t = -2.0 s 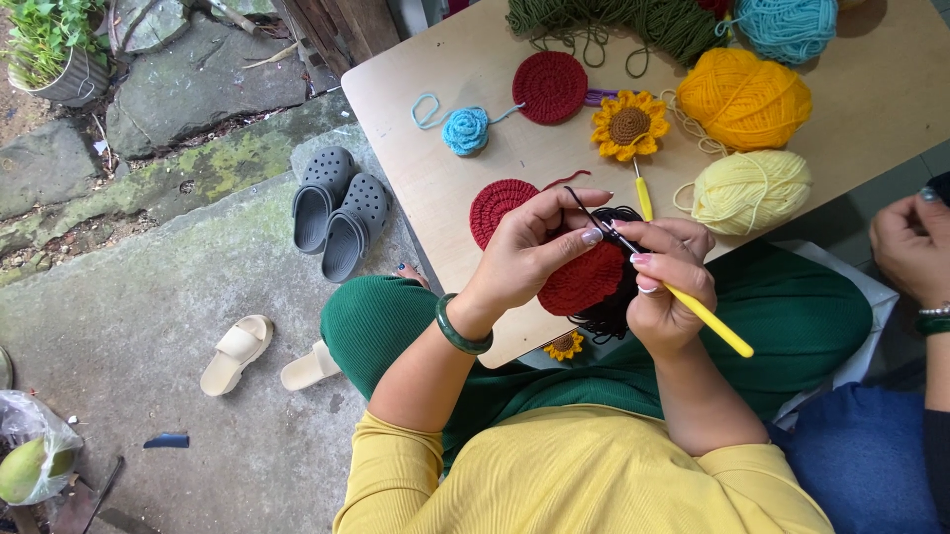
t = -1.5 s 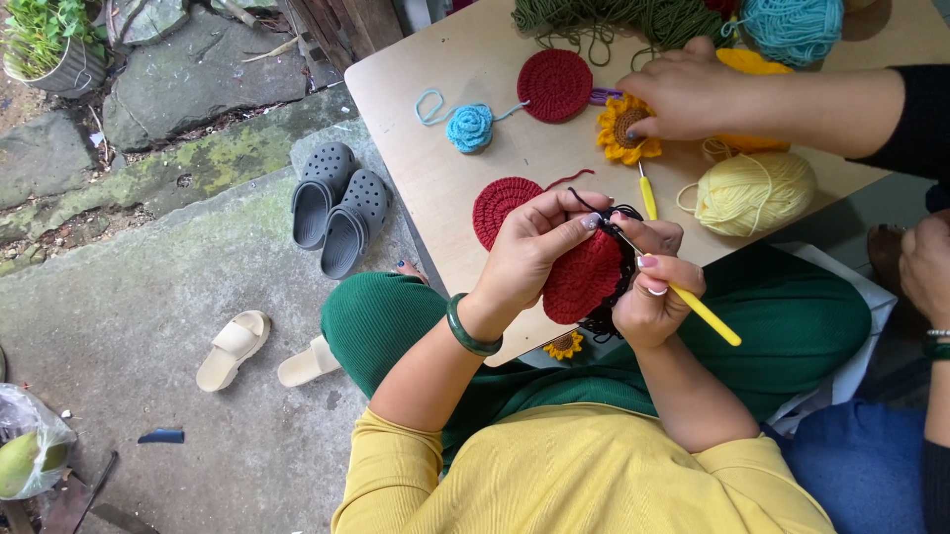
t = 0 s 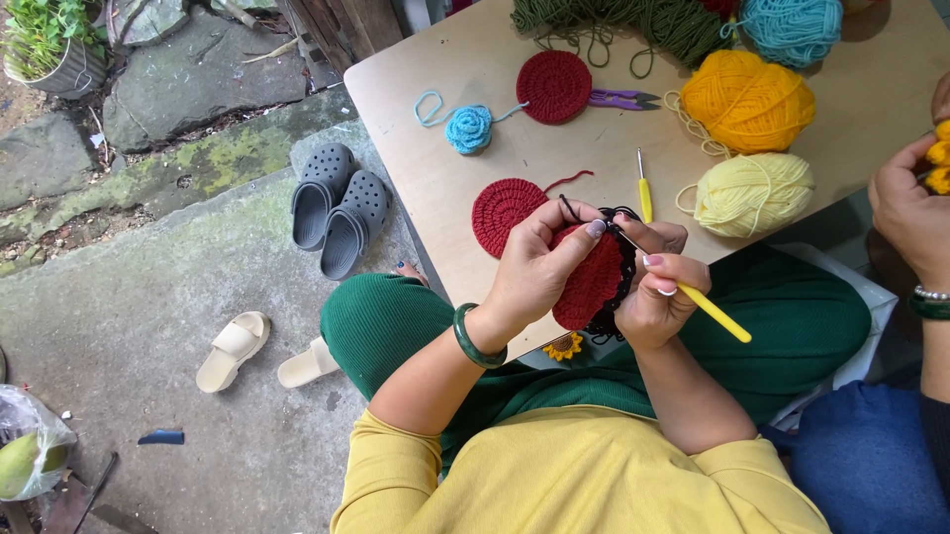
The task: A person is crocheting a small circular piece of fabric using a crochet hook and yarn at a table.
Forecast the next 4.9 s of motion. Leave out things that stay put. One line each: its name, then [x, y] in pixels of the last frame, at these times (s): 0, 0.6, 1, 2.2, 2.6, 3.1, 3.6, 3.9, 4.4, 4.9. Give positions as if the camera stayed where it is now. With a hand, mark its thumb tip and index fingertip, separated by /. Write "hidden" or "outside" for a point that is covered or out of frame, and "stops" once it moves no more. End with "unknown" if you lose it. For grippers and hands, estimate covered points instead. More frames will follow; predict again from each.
yellow-handled crochet hook: [690, 292] [694, 300] [692, 299] [647, 323] [643, 325] [638, 319] [655, 319] [652, 318] [665, 315] [675, 302]
red crochet circle with black edging: [592, 283] [595, 286] [592, 288] [589, 293] stops
right hand: [668, 280]/[650, 268] [672, 290]/[655, 273] [667, 287]/[647, 274] [612, 301]/[609, 288] [611, 305]/[608, 295] [608, 298]/[603, 291] [630, 307]/[618, 293] [625, 305]/[616, 295] [639, 301]/[627, 290] [651, 284]/[636, 279]

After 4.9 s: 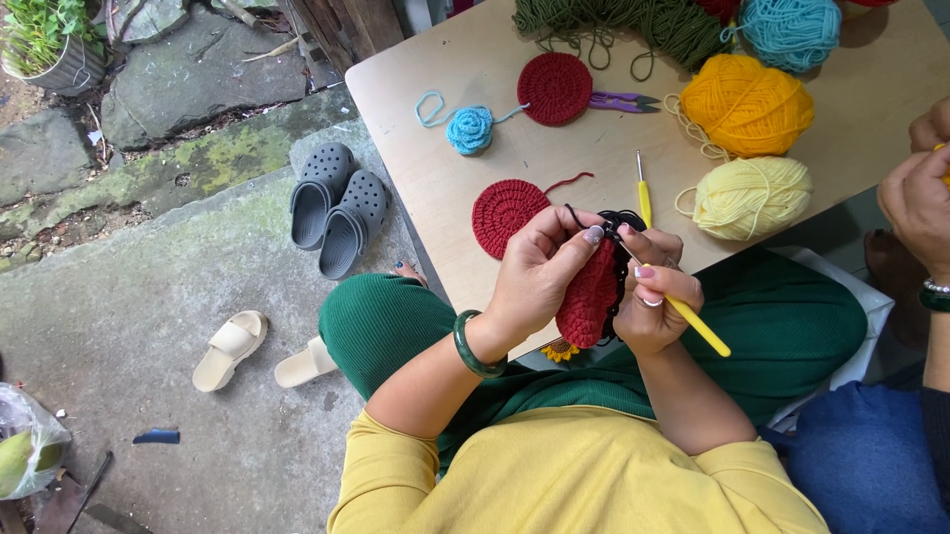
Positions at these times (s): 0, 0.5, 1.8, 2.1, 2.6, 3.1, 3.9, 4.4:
yellow-handled crochet hook: [675, 303] [678, 306] [691, 300] [693, 297] [692, 279] [694, 264] [713, 270] [723, 265]
red crochet circle with black edging: [589, 297] [589, 300] [594, 301] [595, 302] [590, 296] [590, 301] [575, 311] [568, 318]
left hand: [596, 231]/[600, 218] [598, 235]/[603, 222] [611, 246]/[616, 235] [629, 256]/[627, 222] [620, 265]/[613, 201] [616, 270]/[609, 199] [606, 283]/[610, 210] [605, 291]/[623, 233]
right hand: [652, 285]/[637, 280] [649, 283]/[637, 281] [672, 292]/[656, 277] [677, 287]/[665, 275] [672, 278]/[656, 267] [686, 271]/[666, 258] [698, 280]/[678, 276] [710, 279]/[681, 278]

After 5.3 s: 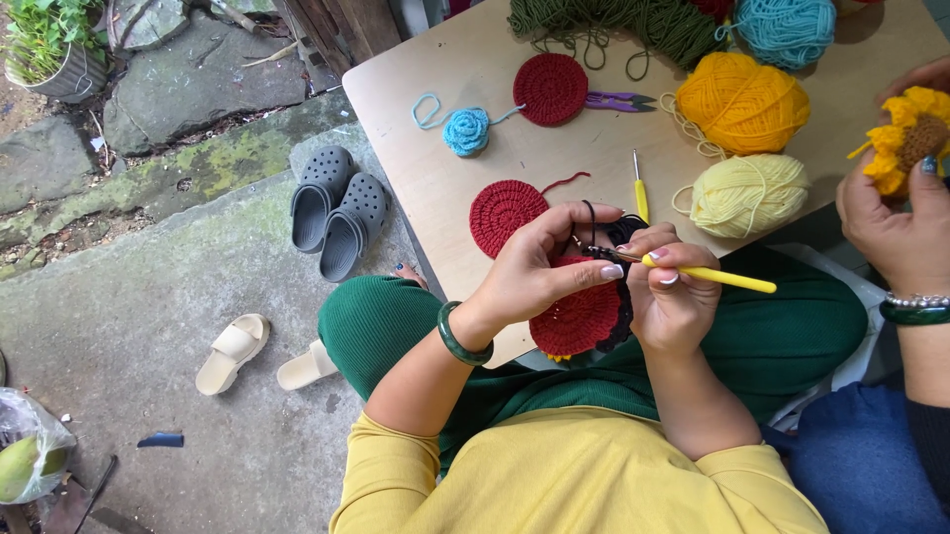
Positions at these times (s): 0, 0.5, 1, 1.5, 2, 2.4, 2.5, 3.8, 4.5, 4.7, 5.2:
yellow-handled crochet hook: [690, 270] [668, 294] [674, 296] [691, 236] [690, 223] [701, 217] [695, 209] [643, 286] [700, 215] [695, 233] [689, 252]
red crochet circle with black edging: [576, 311] [574, 310] [616, 261] [593, 277] [575, 282] [563, 284] [560, 280] [578, 272] [581, 236] [583, 246] [575, 290]
left hand: [621, 275]/[622, 208] [611, 271]/[611, 208] [637, 262]/[638, 222] [613, 242]/[607, 190] [602, 253]/[606, 202] [592, 258]/[603, 213] [589, 251]/[599, 210] [604, 241]/[601, 188] [591, 228]/[600, 198] [600, 240]/[602, 205] [605, 267]/[604, 259]
right hand: [666, 272]/[658, 265] [629, 288]/[619, 277] [639, 266]/[635, 259] [680, 236]/[663, 223] [687, 227]/[670, 221] [679, 227]/[669, 226] [669, 221]/[663, 221] [604, 258]/[605, 254] [693, 215]/[673, 213] [680, 234]/[669, 227] [668, 260]/[648, 252]

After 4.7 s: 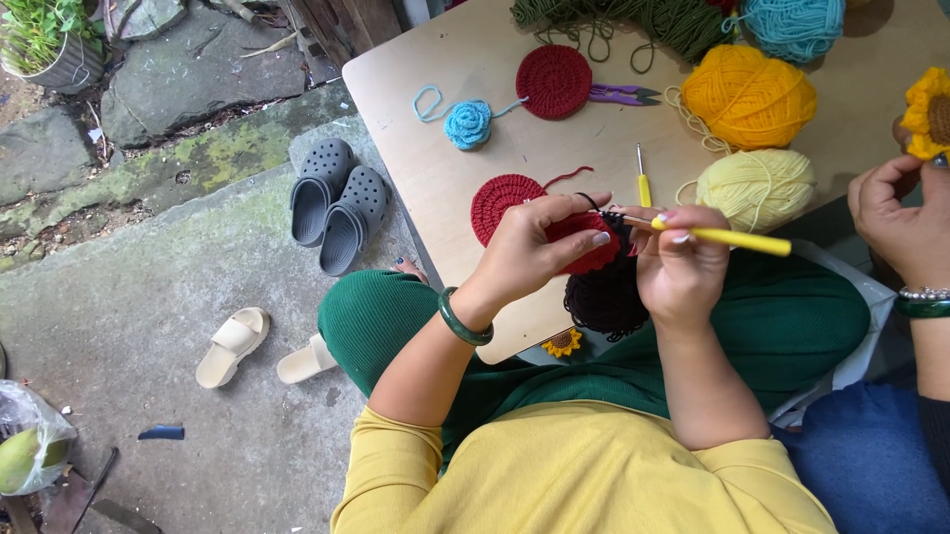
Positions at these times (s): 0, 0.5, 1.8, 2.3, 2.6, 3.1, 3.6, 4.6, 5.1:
yellow-handled crochet hook: [701, 233] [694, 252] outside [241, 49] [328, 86] [406, 128] [450, 115] [635, 108] [718, 203]
red crochet circle with black edging: [586, 245] [578, 289] [250, 144] [328, 219] [373, 261] [412, 270] [443, 263] [547, 206] [611, 222]
black yarn ball: [606, 289] [606, 289] [634, 230] [639, 106] stops
small crochet sunflower with green stem: [561, 341] [561, 341] [561, 341] [561, 341] [561, 341] [569, 277] [578, 199] [543, 125] [543, 125]
left hand: [604, 239]/[606, 203] [609, 266]/[608, 258] [137, 59]/[167, 114] [228, 139]/[250, 138] [297, 186]/[315, 189] [346, 193]/[363, 200] [389, 184]/[409, 196] [555, 144]/[556, 169] [647, 221]/[659, 175]
right hand: [685, 233]/[673, 225] [673, 260]/[653, 251] [702, 165]/[672, 168] [632, 234]/[629, 243] [599, 329]/[605, 330] [554, 328]/[563, 333] [570, 228]/[585, 231] [594, 156]/[629, 73] [692, 193]/[692, 188]

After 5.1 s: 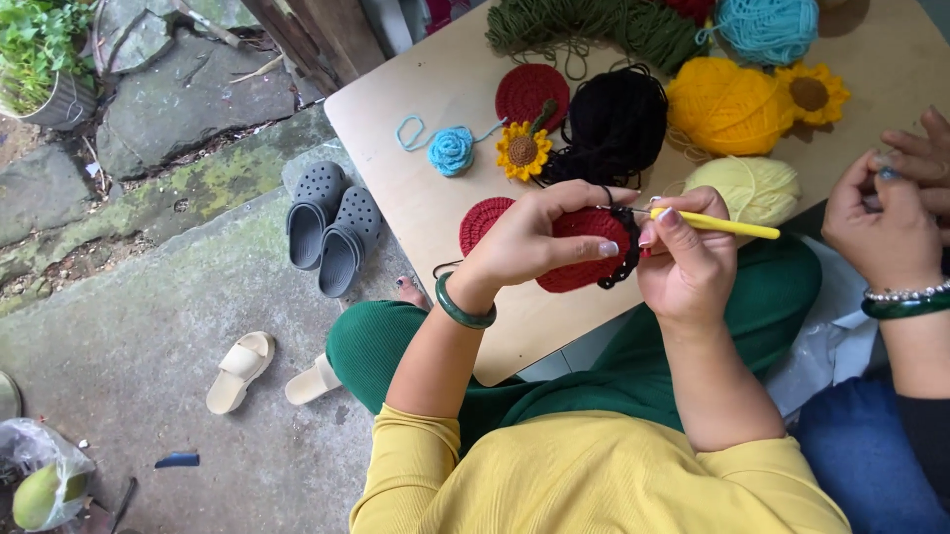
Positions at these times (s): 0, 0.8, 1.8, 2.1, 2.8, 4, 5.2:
yellow-handled crochet hook: [695, 221] [655, 284] [661, 267] [670, 267] [677, 274] [686, 297] [666, 290]
red crochet circle with black edging: [586, 249] [555, 299] [562, 293] [556, 291] [546, 299] [544, 309] [573, 292]
left hand: [621, 248]/[631, 200] [582, 277]/[595, 216] [590, 266]/[586, 208] [586, 267]/[584, 204] [572, 277]/[579, 216] [572, 291]/[588, 228] [599, 283]/[607, 218]
right hand: [668, 211]/[669, 205] [616, 272]/[626, 267] [631, 257]/[644, 253] [648, 262]/[657, 257] [641, 267]/[653, 263] [634, 288]/[653, 286] [626, 281]/[636, 276]

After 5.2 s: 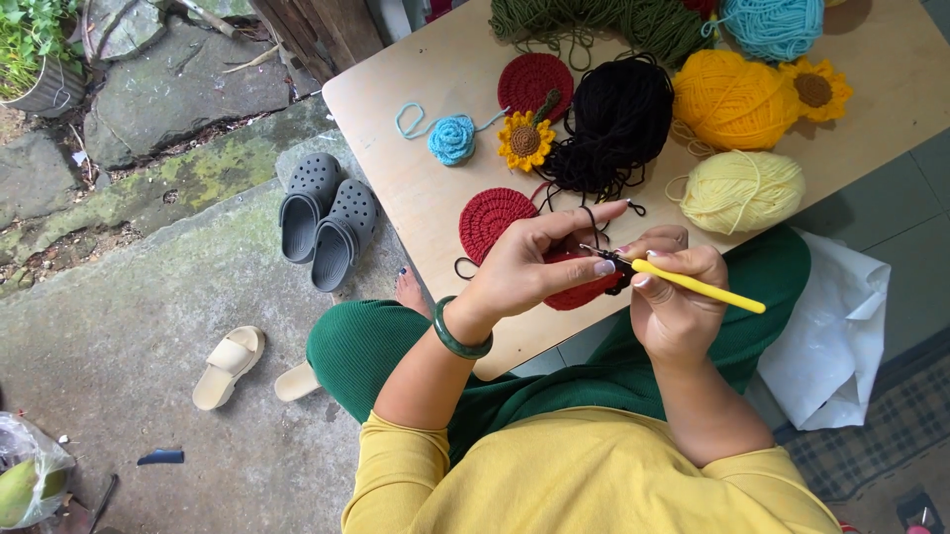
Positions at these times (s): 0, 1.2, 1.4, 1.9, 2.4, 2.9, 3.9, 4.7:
yellow-handled crochet hook: [678, 279] [698, 286] [699, 290] [707, 291] [720, 276] [713, 266] [692, 239] [690, 250]
red crochet circle with black edging: [583, 282] [590, 300] [586, 300] [564, 298] [555, 315] [553, 326] [605, 287] [592, 290]
left hand: [611, 272]/[619, 206] [616, 275]/[608, 187] [612, 276]/[607, 185] [593, 279]/[600, 195] [602, 295]/[615, 207] [600, 302]/[629, 225] [627, 288]/[624, 173] [614, 266]/[617, 161]
right hand: [638, 270]/[647, 265] [665, 279]/[679, 273] [665, 282]/[679, 278] [669, 283]/[684, 278] [686, 286]/[694, 274] [677, 274]/[677, 271] [673, 238]/[672, 231] [651, 239]/[653, 239]

